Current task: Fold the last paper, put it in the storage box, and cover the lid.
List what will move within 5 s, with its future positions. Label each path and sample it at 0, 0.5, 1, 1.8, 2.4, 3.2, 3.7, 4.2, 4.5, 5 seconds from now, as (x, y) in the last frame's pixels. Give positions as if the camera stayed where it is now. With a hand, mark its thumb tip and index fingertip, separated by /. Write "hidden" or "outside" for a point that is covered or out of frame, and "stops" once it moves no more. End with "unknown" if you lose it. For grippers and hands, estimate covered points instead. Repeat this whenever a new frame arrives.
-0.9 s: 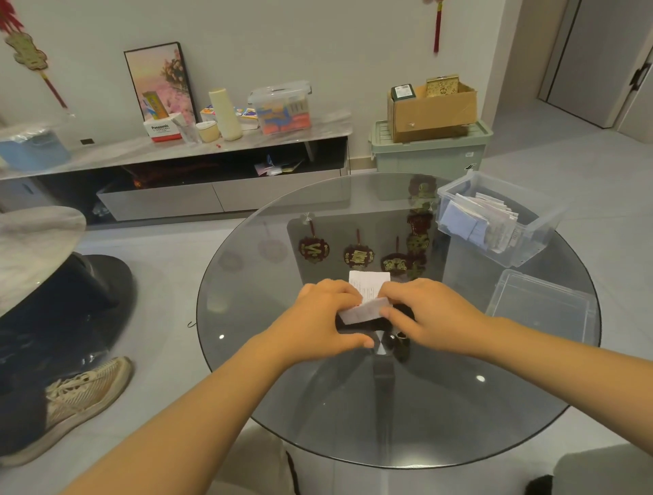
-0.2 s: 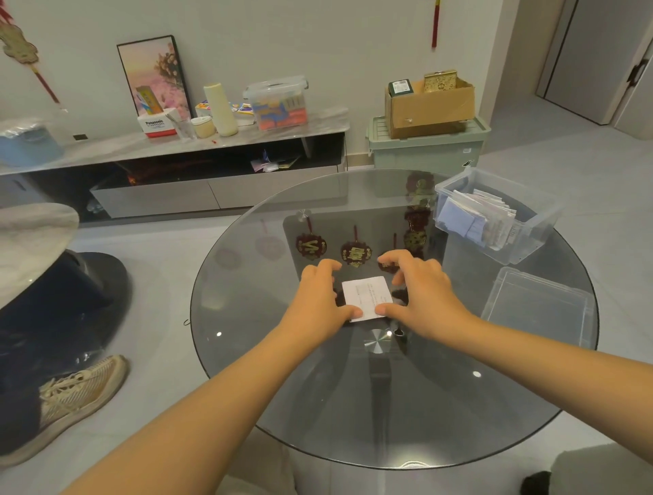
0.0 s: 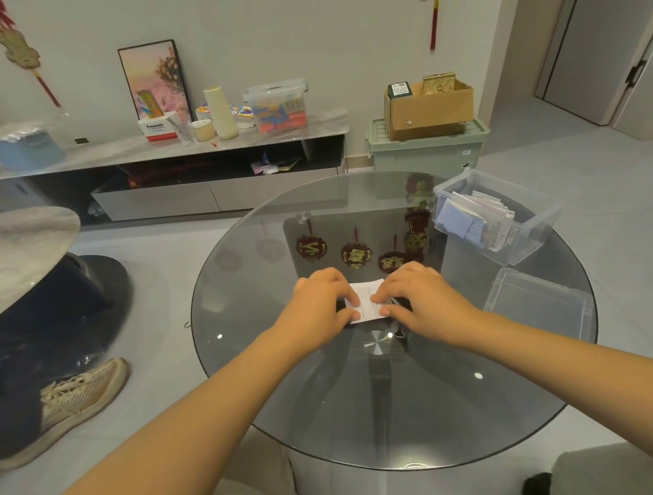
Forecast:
small white paper slip: (366, 300) (374, 296) (372, 296) (373, 299) (418, 250) (520, 184) (496, 192) hidden hidden hidden
clear plastic storage box with folded papers: (494, 215) (494, 215) (494, 215) (494, 215) (494, 215) (494, 215) (494, 215) (482, 206) (463, 205) (404, 208)
left hand: (360, 310)/(361, 295) (364, 299)/(360, 308) (366, 295)/(355, 285) (364, 293)/(364, 297) (394, 229)/(398, 236) (494, 183)/(493, 193) (489, 181)/(483, 205) (499, 210)/(496, 191) (490, 219)/(465, 205) (422, 212)/(392, 206)
right hand: (372, 304)/(362, 291) (379, 295)/(383, 303) (370, 292)/(374, 279) (376, 298)/(365, 288) (430, 236)/(414, 238) (540, 185)/(530, 191) (525, 192)/(514, 195) (514, 188)/(490, 183) (499, 196)/(477, 180) (440, 198)/(428, 186)

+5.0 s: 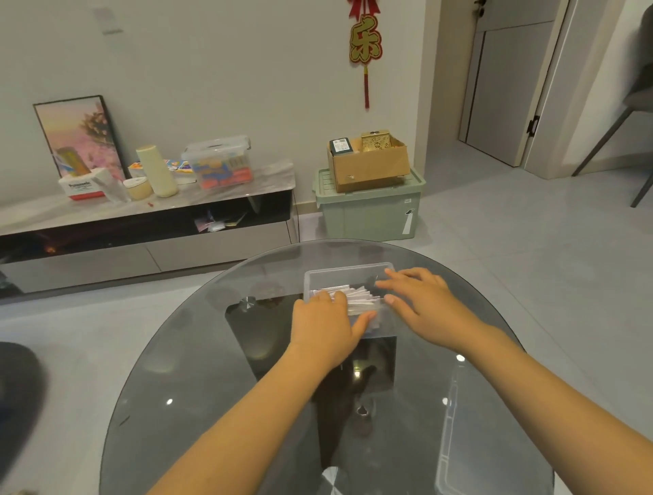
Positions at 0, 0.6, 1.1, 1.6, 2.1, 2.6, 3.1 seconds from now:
clear plastic storage box with folded papers: (350, 301) (335, 314) stops
clear plastic lid: (494, 437) (494, 437) (447, 431) (381, 389) (331, 283) (333, 293) (336, 293)
left hand: (369, 309)/(338, 296) (386, 390)/(393, 377) (444, 480)/(426, 445) (352, 426)/(339, 377) (295, 296)/(285, 272) (292, 297)/(289, 281) (297, 299)/(269, 291)
right hand: (385, 294)/(372, 278) (438, 377)/(421, 347) (471, 451)/(459, 393) (430, 424)/(429, 375) (367, 291)/(368, 264) (368, 285)/(363, 275) (366, 290)/(367, 296)

